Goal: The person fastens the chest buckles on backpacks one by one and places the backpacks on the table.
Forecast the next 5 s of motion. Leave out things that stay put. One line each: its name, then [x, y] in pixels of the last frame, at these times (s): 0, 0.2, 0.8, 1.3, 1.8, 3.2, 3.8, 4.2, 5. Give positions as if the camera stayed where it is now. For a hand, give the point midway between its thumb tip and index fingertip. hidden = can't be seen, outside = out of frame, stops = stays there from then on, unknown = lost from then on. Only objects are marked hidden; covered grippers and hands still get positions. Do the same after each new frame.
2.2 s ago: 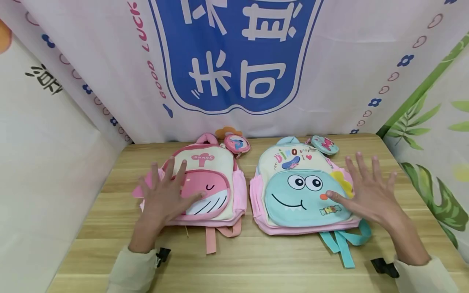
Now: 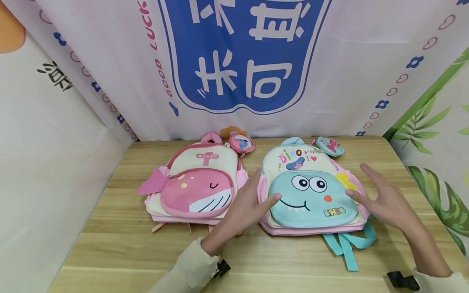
pink and teal dinosaur backpack: [309, 190] [309, 190] [309, 190] [310, 191] [314, 191] [308, 186] [305, 183] [303, 180] [297, 174]
left hand: [265, 178] [263, 181] [263, 186] [263, 192] [269, 193] [265, 175] [265, 170] [267, 164] [270, 152]
right hand: [347, 177] [346, 178] [344, 181] [342, 184] [344, 188] [336, 189] [331, 187] [325, 187] [314, 187]

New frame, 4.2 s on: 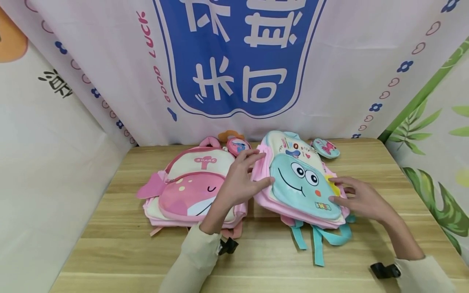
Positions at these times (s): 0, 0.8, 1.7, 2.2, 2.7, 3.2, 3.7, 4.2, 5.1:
pink and teal dinosaur backpack: [299, 181] [293, 176] [288, 174] [287, 173] [285, 172] [283, 171] [282, 171] [282, 170] [288, 170]
left hand: [263, 166] [266, 155] [264, 153] [266, 150] [265, 149] [264, 149] [267, 149] [269, 147] [280, 149]
right hand: [322, 189] [311, 188] [304, 190] [303, 190] [301, 190] [297, 190] [294, 190] [292, 190] [302, 159]

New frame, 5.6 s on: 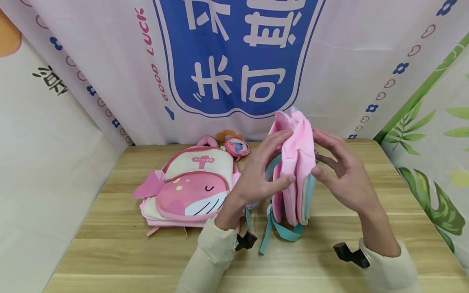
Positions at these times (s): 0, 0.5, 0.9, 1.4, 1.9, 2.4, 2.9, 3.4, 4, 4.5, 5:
pink and teal dinosaur backpack: [294, 169] [303, 169] [307, 169] [312, 168] [319, 167] [325, 168] [333, 169] [338, 171] [333, 172] [323, 176] [318, 182]
left hand: [287, 154] [306, 161] [311, 164] [309, 165] [285, 152] [286, 158] [284, 171] [289, 177] [288, 181] [278, 182] [276, 186]
right hand: [303, 150] [314, 154] [321, 156] [330, 157] [340, 157] [350, 159] [367, 158] [376, 158] [374, 166] [363, 172] [359, 184]

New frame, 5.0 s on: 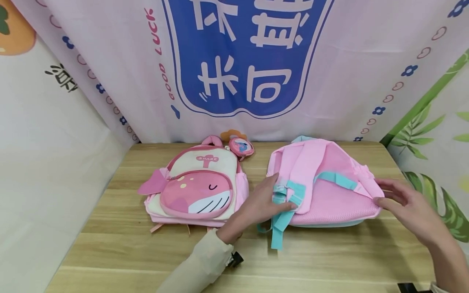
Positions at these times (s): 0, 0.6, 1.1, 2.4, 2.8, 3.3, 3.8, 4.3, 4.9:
pink and teal dinosaur backpack: [322, 184] [308, 185] stops
left hand: [280, 187] [275, 191] [276, 194] [273, 193] [271, 194] [268, 194] [268, 195] [268, 195] [271, 190]
right hand: [364, 187] [348, 195] [343, 197] [292, 185] [284, 188] [280, 190] [280, 191] [281, 191] [300, 191]

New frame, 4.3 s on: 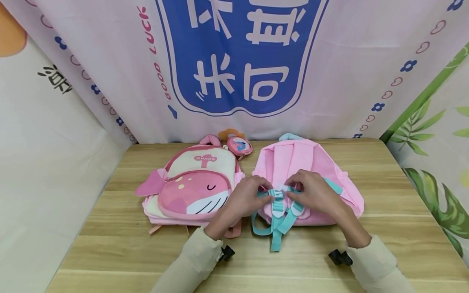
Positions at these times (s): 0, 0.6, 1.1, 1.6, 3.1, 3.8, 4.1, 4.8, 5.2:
left hand: [267, 194] [270, 189] [274, 189] [285, 188] [299, 189] stops
right hand: [280, 191] [299, 190] [319, 190] [315, 190] [312, 190] [312, 188] [312, 190] [309, 187] [308, 187]

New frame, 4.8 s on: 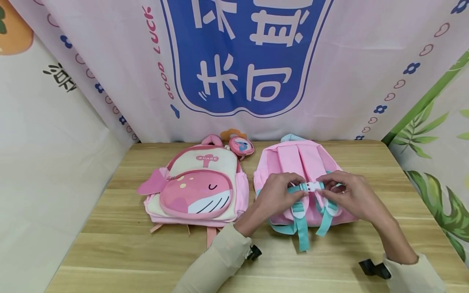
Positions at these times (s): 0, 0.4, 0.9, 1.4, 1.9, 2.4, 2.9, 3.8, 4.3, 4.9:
left hand: [299, 188] [299, 188] [300, 189] [301, 191] [300, 194] [298, 195] [294, 194] [235, 180] [194, 176] [169, 176]
right hand: [311, 188] [310, 188] [309, 190] [310, 192] [309, 195] [308, 198] [305, 194] [275, 188] [257, 188] [236, 192]

